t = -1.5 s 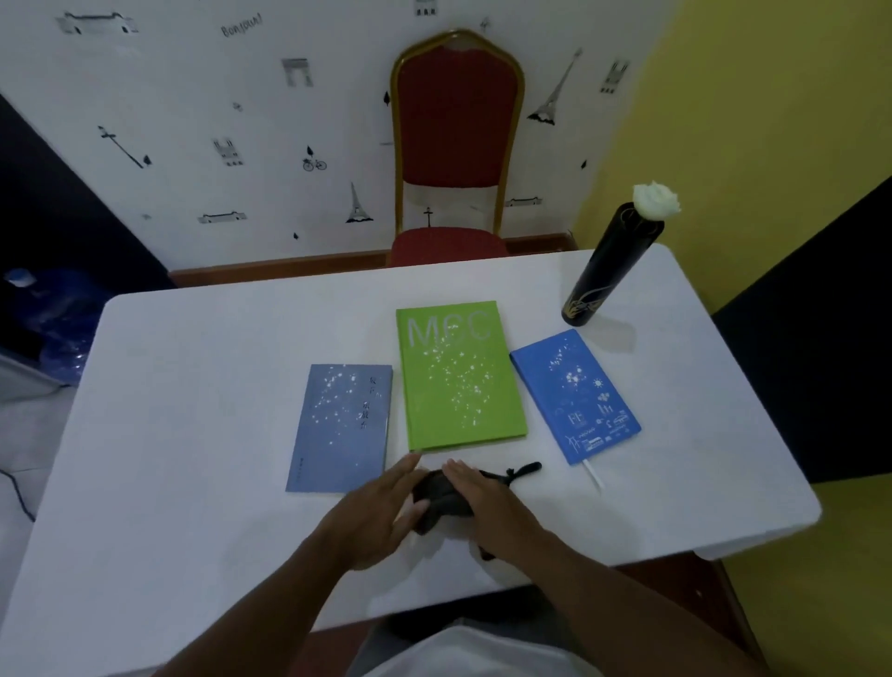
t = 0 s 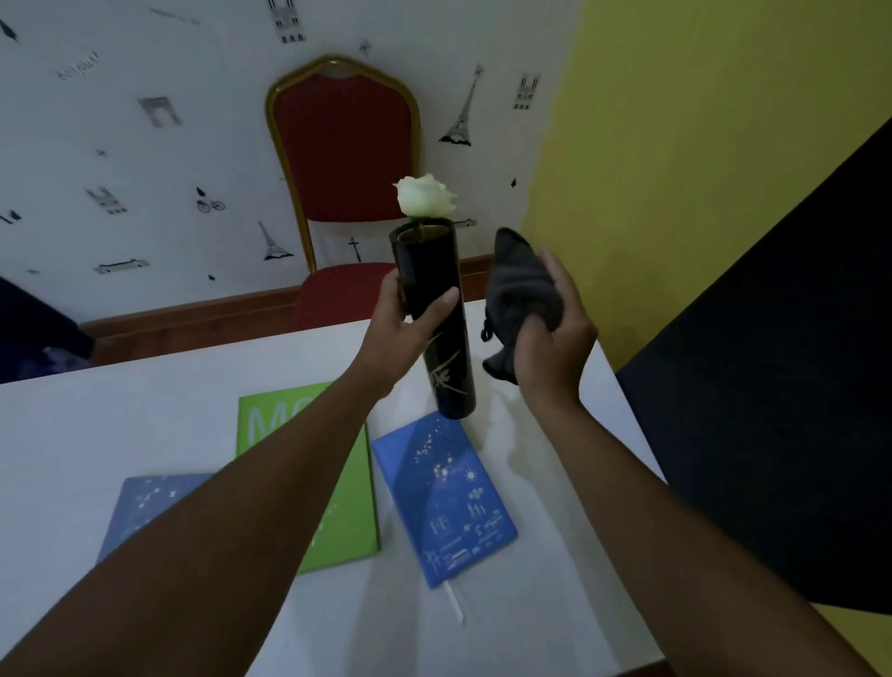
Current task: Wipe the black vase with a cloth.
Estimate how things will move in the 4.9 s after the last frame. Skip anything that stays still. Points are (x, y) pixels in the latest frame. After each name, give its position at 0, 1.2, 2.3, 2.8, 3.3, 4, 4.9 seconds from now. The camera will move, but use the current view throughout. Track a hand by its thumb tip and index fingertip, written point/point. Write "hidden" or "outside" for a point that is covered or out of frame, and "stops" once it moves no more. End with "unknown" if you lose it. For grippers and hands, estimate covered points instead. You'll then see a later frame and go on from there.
black vase with white rose: (436, 318) (455, 342) (461, 318) (477, 346) (459, 323) (461, 313) (493, 320)
dark gray cloth: (520, 300) (474, 323) (465, 381) (495, 275) (466, 442) (465, 439) (505, 351)
left hand: (452, 295)/(427, 276) (431, 268)/(453, 276) (433, 264)/(476, 280) (443, 272)/(478, 287) (466, 278)/(449, 277) (433, 259)/(462, 270) (497, 282)/(503, 291)
right hand: (532, 320)/(543, 258) (473, 345)/(498, 286) (474, 397)/(477, 345) (500, 301)/(508, 245) (479, 456)/(469, 406) (476, 447)/(467, 402) (519, 364)/(509, 309)

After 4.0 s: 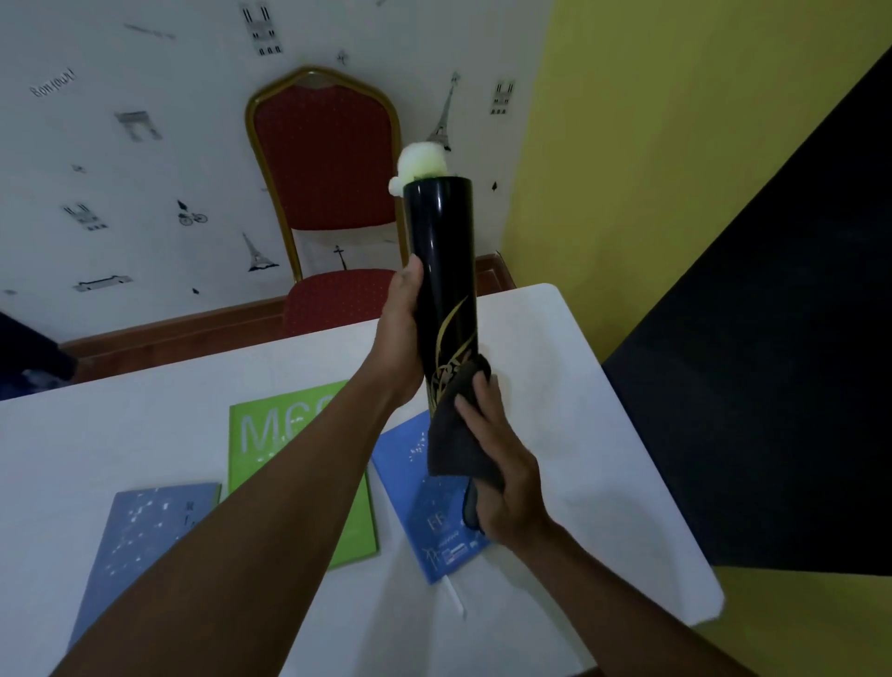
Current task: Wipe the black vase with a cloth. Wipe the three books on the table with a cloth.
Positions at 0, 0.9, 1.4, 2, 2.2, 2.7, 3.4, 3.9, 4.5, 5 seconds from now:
black vase with white rose: (447, 307) (478, 313) (542, 310) (645, 352) (641, 351) (628, 366) (642, 355) stops
dark gray cloth: (457, 430) (490, 341) (558, 435) (626, 485) (626, 486) (630, 479) (627, 474) (487, 432) (430, 453) (433, 461)
left hand: (418, 257)/(447, 267) (481, 276)/(487, 286) (534, 299)/(534, 290) (648, 377)/(633, 338) (637, 381)/(622, 337) (613, 416)/(605, 377) (578, 399)/(559, 357) (432, 541)/(380, 460) (432, 564)/(377, 470) (433, 564)/(376, 466)
right hand: (468, 438)/(457, 395) (505, 354)/(493, 302) (572, 453)/(571, 406) (612, 509)/(610, 451) (599, 510)/(599, 455) (618, 495)/(607, 457) (620, 488)/(601, 450) (497, 417)/(485, 394) (401, 459)/(405, 431) (408, 496)/(398, 459)

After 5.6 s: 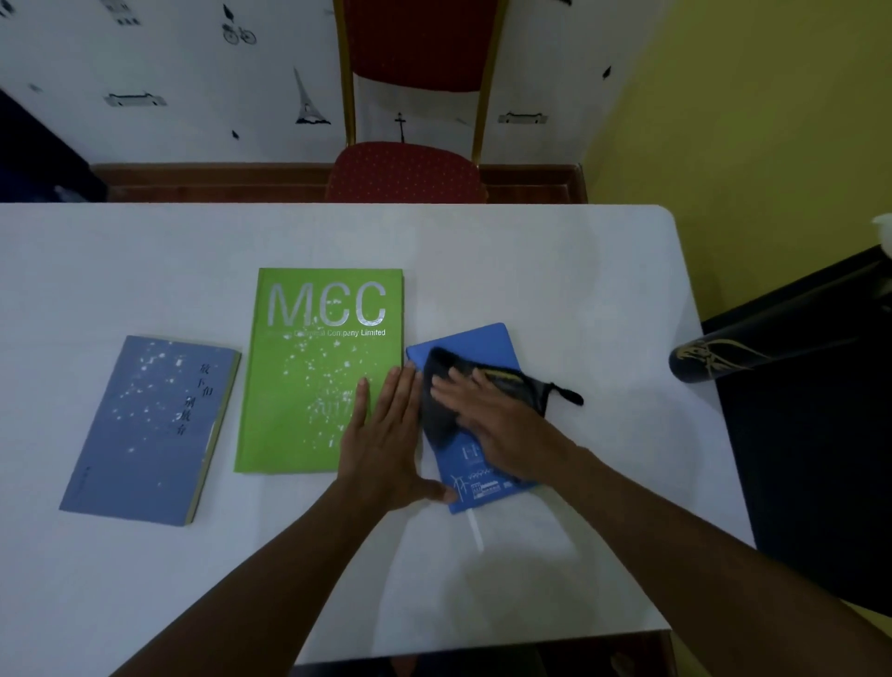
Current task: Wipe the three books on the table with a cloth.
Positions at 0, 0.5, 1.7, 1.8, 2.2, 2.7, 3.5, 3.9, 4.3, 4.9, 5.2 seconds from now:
dark gray cloth: (477, 398) (476, 367) (483, 371) (479, 361) (500, 471) (419, 431) (332, 340) (315, 368) (334, 314) (351, 342) (331, 322)
left hand: (465, 492)/(417, 369) (464, 492)/(419, 369) (465, 489)/(416, 368) (464, 491)/(417, 369) (461, 485)/(415, 369) (338, 440)/(320, 383) (277, 459)/(253, 390) (273, 458)/(253, 388) (269, 461)/(253, 390) (265, 459)/(254, 388) (273, 462)/(248, 380)
right hand: (466, 415)/(441, 381) (445, 391)/(429, 354) (476, 395)/(444, 365) (451, 386)/(433, 345) (476, 493)/(454, 463) (431, 403)/(428, 376) (302, 370)/(287, 341) (282, 380)/(266, 358) (300, 334)/(291, 305) (328, 367)/(307, 339) (295, 346)/(286, 308)

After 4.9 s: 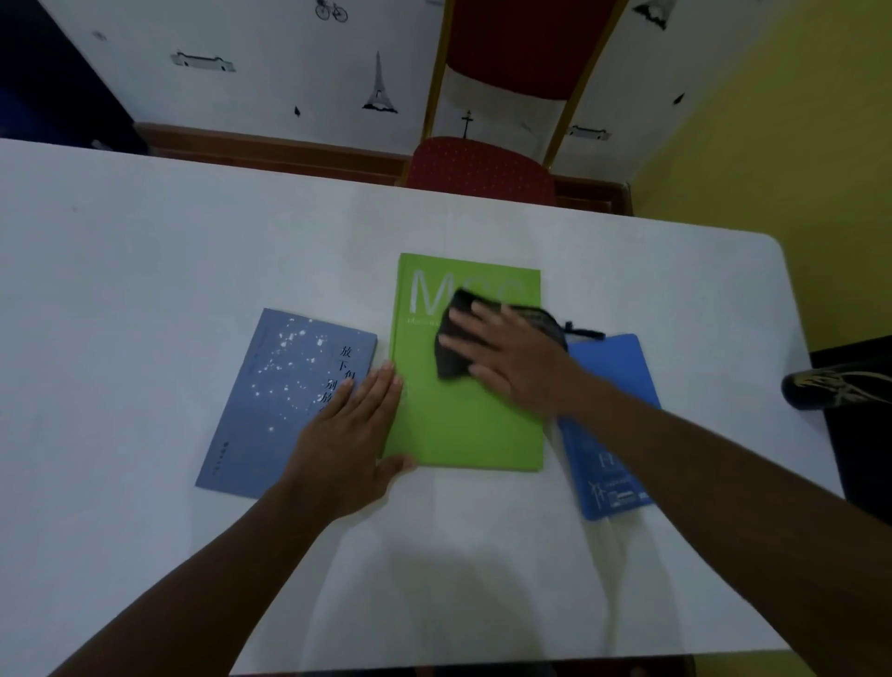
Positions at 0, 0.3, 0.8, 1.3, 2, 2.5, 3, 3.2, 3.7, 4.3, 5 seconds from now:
dark gray cloth: (496, 339) (479, 317) (465, 348) (466, 361) (467, 325) (376, 360) (297, 397) (308, 346) (293, 429) (305, 443) (313, 482)
left hand: (415, 452)/(394, 377) (417, 455)/(396, 369) (414, 458)/(391, 361) (422, 452)/(389, 358) (419, 452)/(394, 361) (314, 486)/(228, 418) (298, 497)/(203, 440) (299, 494)/(205, 438) (301, 503)/(205, 439) (301, 504)/(206, 439) (300, 528)/(213, 444)
right hand: (472, 363)/(448, 332) (441, 338)/(431, 298) (443, 371)/(409, 347) (435, 387)/(419, 347) (465, 357)/(425, 306) (400, 366)/(384, 324) (282, 425)/(254, 400) (294, 370)/(265, 349) (277, 461)/(242, 428) (315, 461)/(273, 451) (309, 514)/(265, 490)

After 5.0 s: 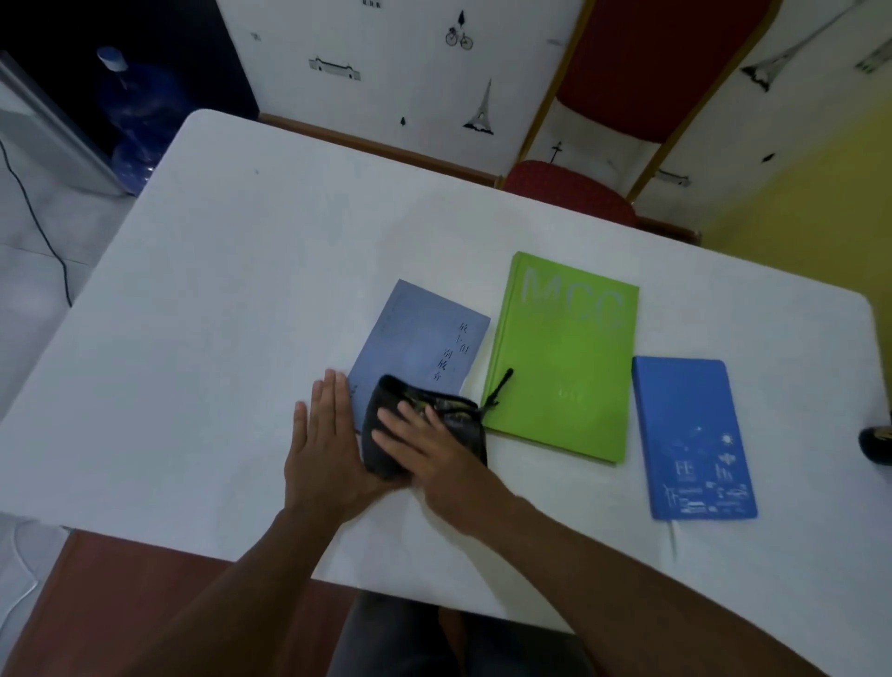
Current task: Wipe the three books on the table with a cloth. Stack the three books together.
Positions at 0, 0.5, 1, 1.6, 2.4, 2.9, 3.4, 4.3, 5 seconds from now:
dark gray cloth: (422, 431) (493, 513) (556, 514) (575, 533) (561, 525) stops
bright blue notebook: (691, 437) (691, 437) (691, 437) (691, 437) (694, 429) (650, 398) (568, 355) stops
gray-blue book: (414, 368) (414, 368) (414, 368) (414, 368) (414, 368) (414, 368) (414, 368) (415, 365) (434, 345)
left hand: (414, 465)/(342, 383) (450, 508)/(500, 451) (482, 541)/(544, 510) (566, 521)/(553, 470) (698, 480)/(678, 434) (615, 408)/(598, 375) (530, 374)/(521, 346) (403, 387)/(380, 356) (390, 318)/(395, 347)
right hand: (416, 458)/(382, 430) (491, 531)/(482, 492) (590, 581)/(578, 536) (607, 538)/(594, 490) (727, 473)/(726, 440) (681, 427)/(706, 404) (581, 389)/(608, 367) (455, 421)/(456, 376) (460, 379)/(501, 346)

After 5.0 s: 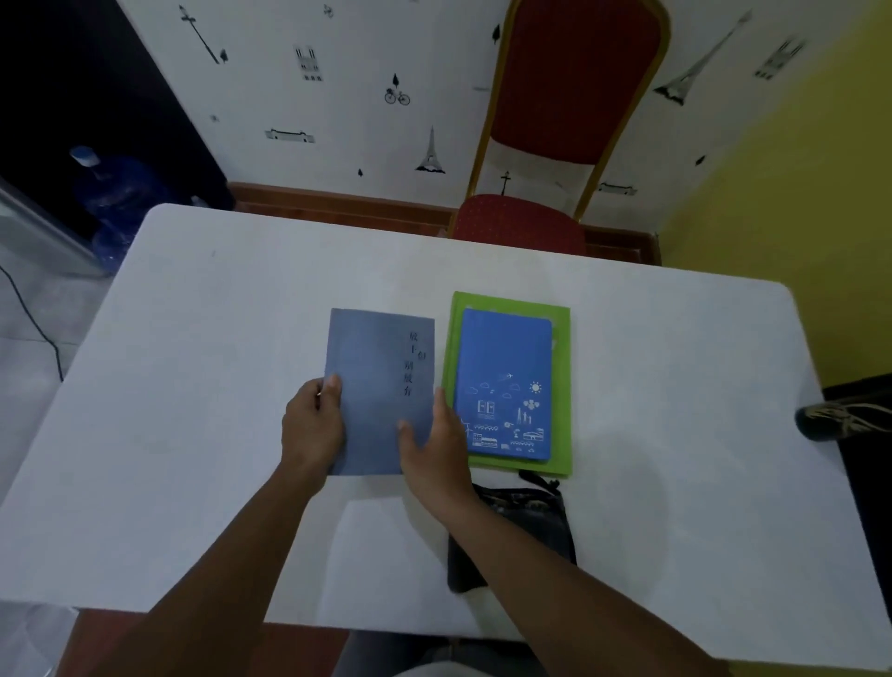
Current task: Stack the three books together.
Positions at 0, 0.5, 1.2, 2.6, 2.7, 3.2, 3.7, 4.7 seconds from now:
bright blue notebook: (505, 384) (505, 384) hidden (571, 358) (570, 359) (573, 349) (629, 291) hidden
green MCC book: (507, 381) (507, 381) (507, 381) (573, 341) (572, 343) (575, 331) (609, 317) (726, 441)
gray-blue book: (381, 391) (497, 384) (504, 381) (559, 389) (558, 390) (559, 386) (599, 367) (737, 463)
left hand: (332, 374)/(344, 398) (462, 388)/(464, 383) (481, 384)/(454, 360) (515, 390)/(502, 335) (516, 392)/(502, 341) (519, 385)/(506, 324) (578, 373)/(559, 328) (715, 457)/(673, 453)
right hand: (404, 419)/(441, 383) (516, 406)/(538, 383) (524, 400)/(545, 380) (571, 403)/(629, 359) (568, 403)/(624, 361) (569, 402)/(622, 357) (614, 390)/(662, 350) (767, 465)/(774, 443)

